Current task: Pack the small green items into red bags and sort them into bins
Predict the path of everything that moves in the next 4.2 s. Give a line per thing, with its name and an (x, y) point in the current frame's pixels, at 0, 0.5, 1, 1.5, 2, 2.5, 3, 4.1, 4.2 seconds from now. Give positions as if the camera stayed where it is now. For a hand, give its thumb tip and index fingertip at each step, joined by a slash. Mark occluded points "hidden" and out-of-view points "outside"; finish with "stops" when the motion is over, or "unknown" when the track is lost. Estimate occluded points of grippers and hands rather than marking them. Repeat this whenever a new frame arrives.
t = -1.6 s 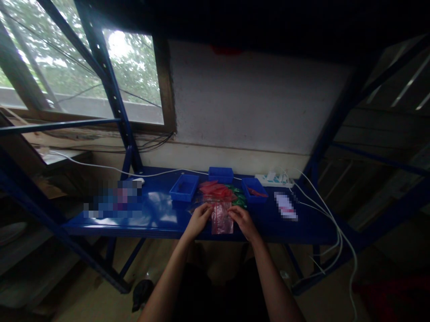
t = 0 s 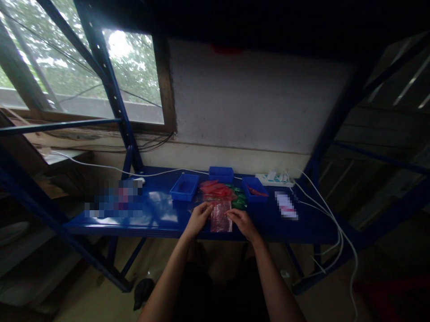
red plastic bag: (221, 216) (245, 184) (252, 186) stops
red plastic bag: hidden hidden (224, 194) (227, 197) (219, 198) (222, 203) (223, 205) stops
left hand: (215, 205)/(214, 210) (216, 205)/(215, 209) (216, 205)/(216, 209) (216, 206)/(216, 210) (219, 210)/(219, 209) (218, 208)/(218, 211) (218, 209)/(216, 214) (220, 214)/(221, 216) (221, 213)/(222, 215)
right hand: (227, 212)/(224, 214) (250, 195)/(248, 186) (230, 202)/(225, 195) (237, 189)/(231, 188) (229, 200)/(226, 200) (230, 207)/(229, 206) (225, 210)/(224, 209) (221, 216)/(221, 213) (222, 215)/(222, 213)

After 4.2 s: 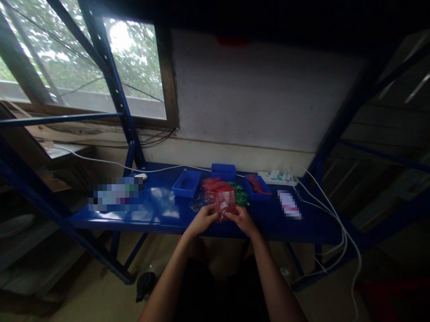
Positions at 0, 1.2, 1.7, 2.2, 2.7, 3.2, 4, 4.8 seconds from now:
left hand: (223, 211)/(225, 213) (223, 209)/(222, 215) (221, 208)/(218, 215) (222, 207)/(219, 211) (221, 207)/(220, 211) (221, 206)/(219, 209) (218, 206)/(222, 202) (222, 198)/(220, 197)
right hand: (224, 212)/(224, 210) (226, 210)/(223, 208) (226, 209)/(224, 207) (227, 209)/(225, 207) (231, 208)/(228, 211) (230, 208)/(228, 210) (233, 205)/(228, 198) unknown

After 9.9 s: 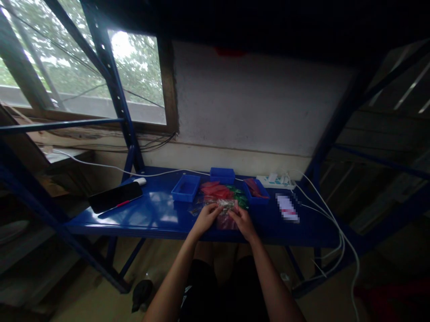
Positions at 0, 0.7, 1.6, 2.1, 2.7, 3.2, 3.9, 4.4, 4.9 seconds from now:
red plastic bag: (227, 215) (226, 214) (228, 209) (227, 200) (226, 201) (231, 204) (229, 204) (228, 204) (225, 208)
left hand: (224, 206)/(221, 214) (223, 206)/(220, 212) (219, 203)/(220, 215) (222, 206)/(223, 208) (223, 209)/(225, 209) (224, 209)/(224, 199) (223, 208)/(221, 211) (222, 206)/(222, 210) (220, 204)/(218, 201)
right hand: (228, 210)/(225, 207) (230, 209)/(226, 209) (233, 213)/(226, 206) (237, 211)/(229, 206) (230, 209)/(228, 204) (232, 209)/(228, 206) (230, 209)/(229, 207) (231, 209)/(229, 210) (235, 208)/(229, 205)

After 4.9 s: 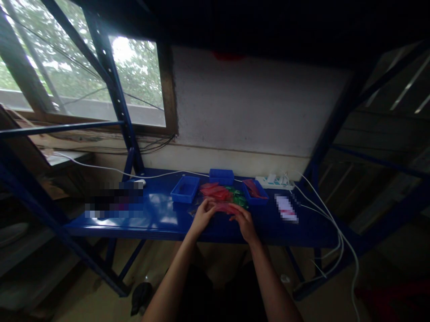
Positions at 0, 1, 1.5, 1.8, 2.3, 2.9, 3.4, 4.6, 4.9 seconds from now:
red plastic bag: (224, 208) (227, 211) (226, 212) (236, 200) (257, 181) (251, 185) stops
small green packet: hidden hidden hidden hidden hidden (238, 206) (238, 206) (225, 210) (224, 209)
left hand: (219, 205)/(217, 202) (222, 208)/(219, 214) (221, 207)/(221, 212) (221, 206)/(220, 212) (221, 206)/(220, 212) (221, 207)/(220, 212) (221, 207)/(220, 212) stops
right hand: (234, 209)/(228, 206) (231, 211)/(228, 210) (232, 210)/(228, 209) (242, 207)/(240, 197) (263, 191)/(260, 184) (252, 189)/(251, 186) (239, 208)/(237, 204) (227, 208)/(226, 207) (224, 213)/(224, 214)

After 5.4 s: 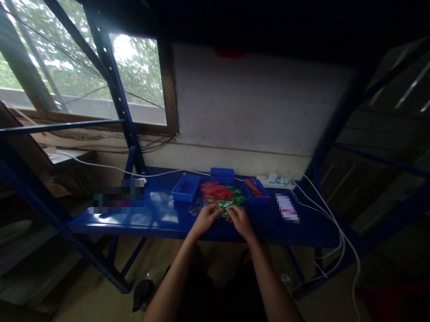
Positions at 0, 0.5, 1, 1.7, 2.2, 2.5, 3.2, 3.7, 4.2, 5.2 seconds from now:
small green packet: (224, 208) (225, 208) (224, 206) (225, 207) (227, 188) (223, 178) (224, 177) (224, 177) (224, 177) hidden
small green packet: hidden hidden hidden hidden hidden hidden (236, 199) (236, 198) (233, 201) (226, 210)
left hand: (224, 208)/(219, 215) (220, 209)/(220, 214) (218, 207)/(221, 209) (221, 202)/(218, 212) (219, 201)/(218, 210) (221, 205)/(220, 211) (221, 206)/(221, 212) (221, 207)/(221, 212) (223, 207)/(224, 208) (224, 211)/(221, 217)
right hand: (227, 208)/(226, 212) (228, 208)/(231, 216) (229, 209)/(226, 210) (233, 209)/(230, 210) (230, 187)/(227, 190) (225, 177)/(224, 166) (233, 194)/(230, 192) (240, 195)/(235, 194) (236, 192)/(231, 187) (226, 209)/(225, 217)

